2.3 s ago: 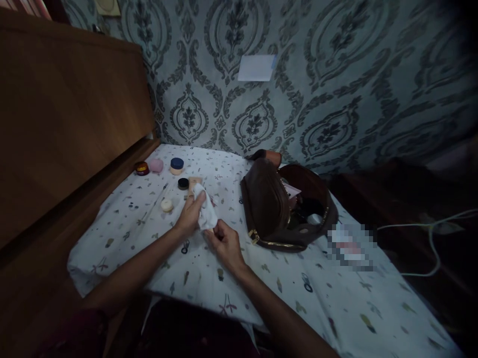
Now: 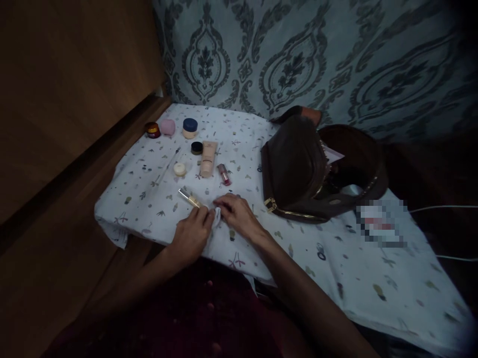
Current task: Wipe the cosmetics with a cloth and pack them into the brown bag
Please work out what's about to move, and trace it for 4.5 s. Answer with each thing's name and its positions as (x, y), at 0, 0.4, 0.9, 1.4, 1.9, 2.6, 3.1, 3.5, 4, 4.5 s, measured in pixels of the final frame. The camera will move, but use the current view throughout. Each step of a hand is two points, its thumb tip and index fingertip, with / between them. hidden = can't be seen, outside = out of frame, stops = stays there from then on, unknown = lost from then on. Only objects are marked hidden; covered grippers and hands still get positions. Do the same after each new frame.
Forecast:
white wiping cloth: (216, 217) (207, 219) (194, 221) (218, 216) (188, 202) (206, 215) (207, 208) (207, 208) (228, 208) (204, 198)
gold-handled makeup brush: (197, 204) (189, 195) (209, 184) (204, 204) (210, 209) (213, 209) (212, 206) (215, 205) (213, 196) (225, 202)
left hand: (203, 223)/(213, 211) (206, 229)/(216, 218) (182, 220)/(202, 212) (206, 220)/(220, 210) (180, 205)/(188, 194) (197, 210)/(208, 198) (199, 208)/(210, 196) (197, 205)/(208, 194) (215, 211)/(226, 199) (206, 199)/(203, 195)
right hand: (221, 205)/(211, 205) (182, 196)/(181, 190) (221, 181)/(222, 177) (223, 216)/(220, 196) (220, 214)/(218, 211) (223, 211)/(221, 211) (225, 213)/(223, 213) (224, 213)/(222, 210) (224, 206)/(229, 211) (242, 199)/(244, 206)

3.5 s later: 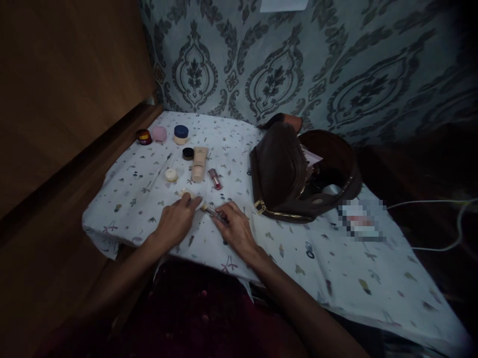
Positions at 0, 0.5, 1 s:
white wiping cloth: (199, 212) (218, 211) (196, 203)
gold-handled makeup brush: (206, 209) (204, 200) (215, 205)
left hand: (188, 210)/(200, 198) (206, 215)/(217, 203) (197, 203)/(195, 200)
right hand: (215, 217)/(214, 214) (215, 210)/(220, 214) (231, 201)/(233, 208)

